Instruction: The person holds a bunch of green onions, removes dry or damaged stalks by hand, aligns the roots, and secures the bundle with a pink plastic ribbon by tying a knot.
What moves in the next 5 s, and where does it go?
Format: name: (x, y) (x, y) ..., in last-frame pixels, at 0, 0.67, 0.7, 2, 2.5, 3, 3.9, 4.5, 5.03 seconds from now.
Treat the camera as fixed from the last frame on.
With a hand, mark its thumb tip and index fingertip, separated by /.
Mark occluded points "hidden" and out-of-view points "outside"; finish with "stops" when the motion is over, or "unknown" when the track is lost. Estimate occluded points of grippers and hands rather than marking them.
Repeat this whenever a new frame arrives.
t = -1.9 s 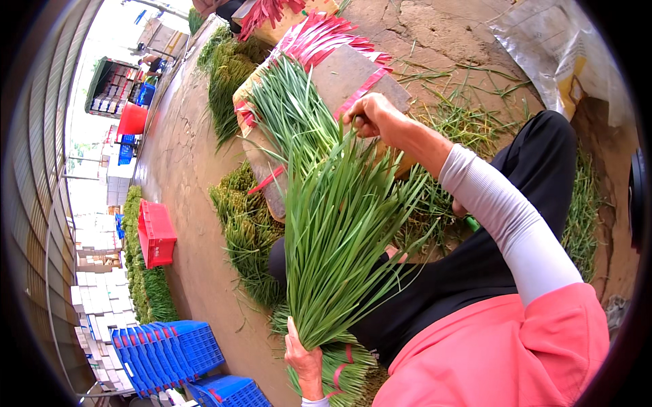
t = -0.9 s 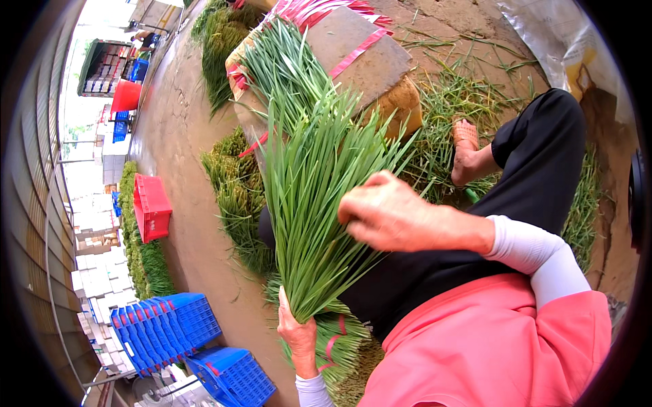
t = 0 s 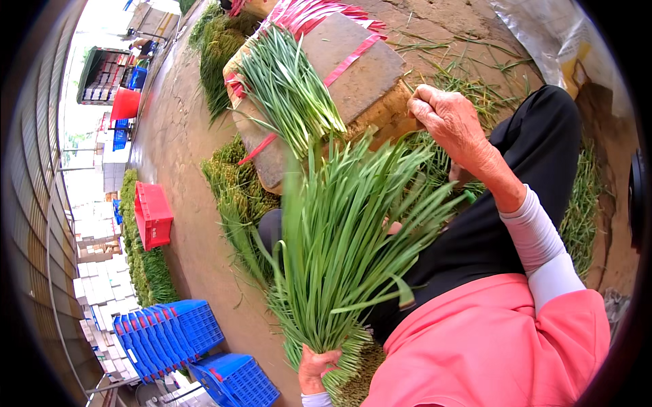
bunch of green onions: (341, 244) (333, 235) (334, 236) (335, 239) (330, 248) (335, 248) (337, 237) (337, 237) (335, 232)
right hand: (417, 104)/(415, 101) (412, 223)/(425, 216) (413, 233)/(425, 224) (380, 141)/(378, 138) (297, 175)/(291, 173) (306, 188)/(306, 185) (405, 175)/(408, 173) (407, 159)/(398, 157) (418, 142)/(412, 140)

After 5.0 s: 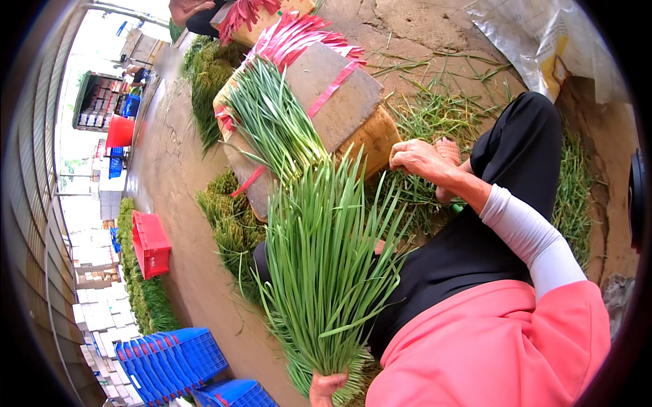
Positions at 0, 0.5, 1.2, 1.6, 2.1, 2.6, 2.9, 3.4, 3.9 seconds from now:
bunch of green onions: (326, 259) (135, 168) (364, 101) (364, 116) (368, 121) (359, 60) (283, 16) (242, 79) (259, 130)
left hand: (342, 376)/(342, 356) (230, 355)/(209, 324) (316, 166)/(312, 127) (360, 213)/(333, 178) (371, 176)/(364, 167) (394, 135)/(362, 102) (337, 82)/(302, 56) (259, 93)/(254, 85) (249, 129)/(262, 137)
right hand: (396, 166)/(390, 165) (406, 211)/(407, 209) (359, 138)/(334, 151) (374, 136)/(354, 142) (380, 148)/(368, 154) (368, 96)/(366, 78) (309, 64)/(307, 35) (252, 86)/(254, 78) (256, 132)/(267, 115)

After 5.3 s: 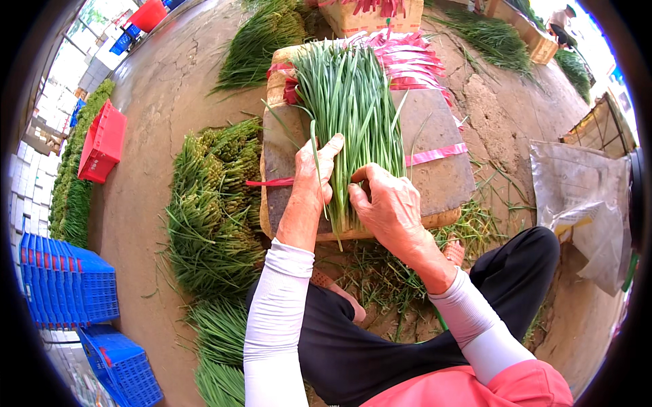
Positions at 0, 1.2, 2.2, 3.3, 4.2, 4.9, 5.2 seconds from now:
right hand: (356, 187)/(363, 184) (354, 201)/(362, 189) (364, 188)/(369, 189) (397, 251)/(407, 251) (369, 185)/(364, 179) (363, 168)/(366, 166) (350, 188)/(356, 182)

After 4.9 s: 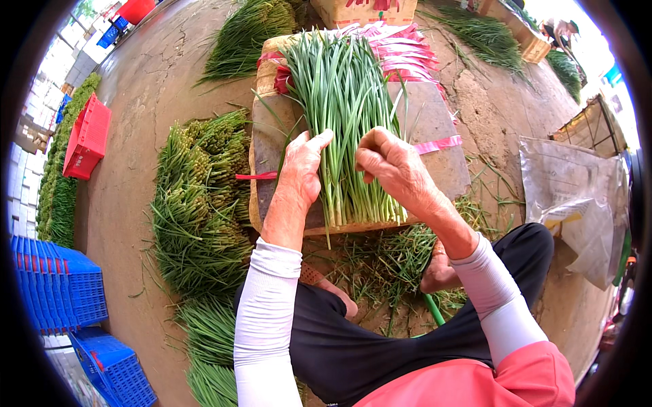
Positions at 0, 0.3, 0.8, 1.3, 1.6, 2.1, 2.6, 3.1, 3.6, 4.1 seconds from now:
left hand: (327, 130)/(330, 126) (326, 130)/(328, 124) (325, 132)/(327, 125) (329, 135)/(330, 127) (339, 133)/(329, 125) (347, 140)/(335, 128) (333, 135)/(333, 126) (339, 137)/(334, 127) (329, 128)/(335, 129) (336, 152)/(319, 140)
right hand: (358, 160)/(359, 158) (343, 181)/(350, 175) (347, 172)/(352, 170) (381, 148)/(377, 152) (355, 153)/(358, 153) (371, 225)/(377, 229) (358, 184)/(355, 175) (359, 174)/(364, 171) (331, 261)/(334, 246) (411, 203)/(407, 201)

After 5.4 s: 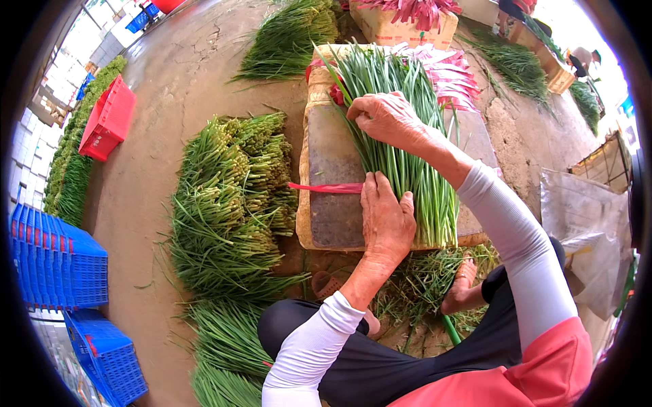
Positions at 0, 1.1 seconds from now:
bunch of green onions: (405, 153) (356, 159)
left hand: (407, 192)/(377, 173) (295, 214)/(281, 207)
right hand: (366, 117)/(357, 119) (340, 264)/(358, 254)

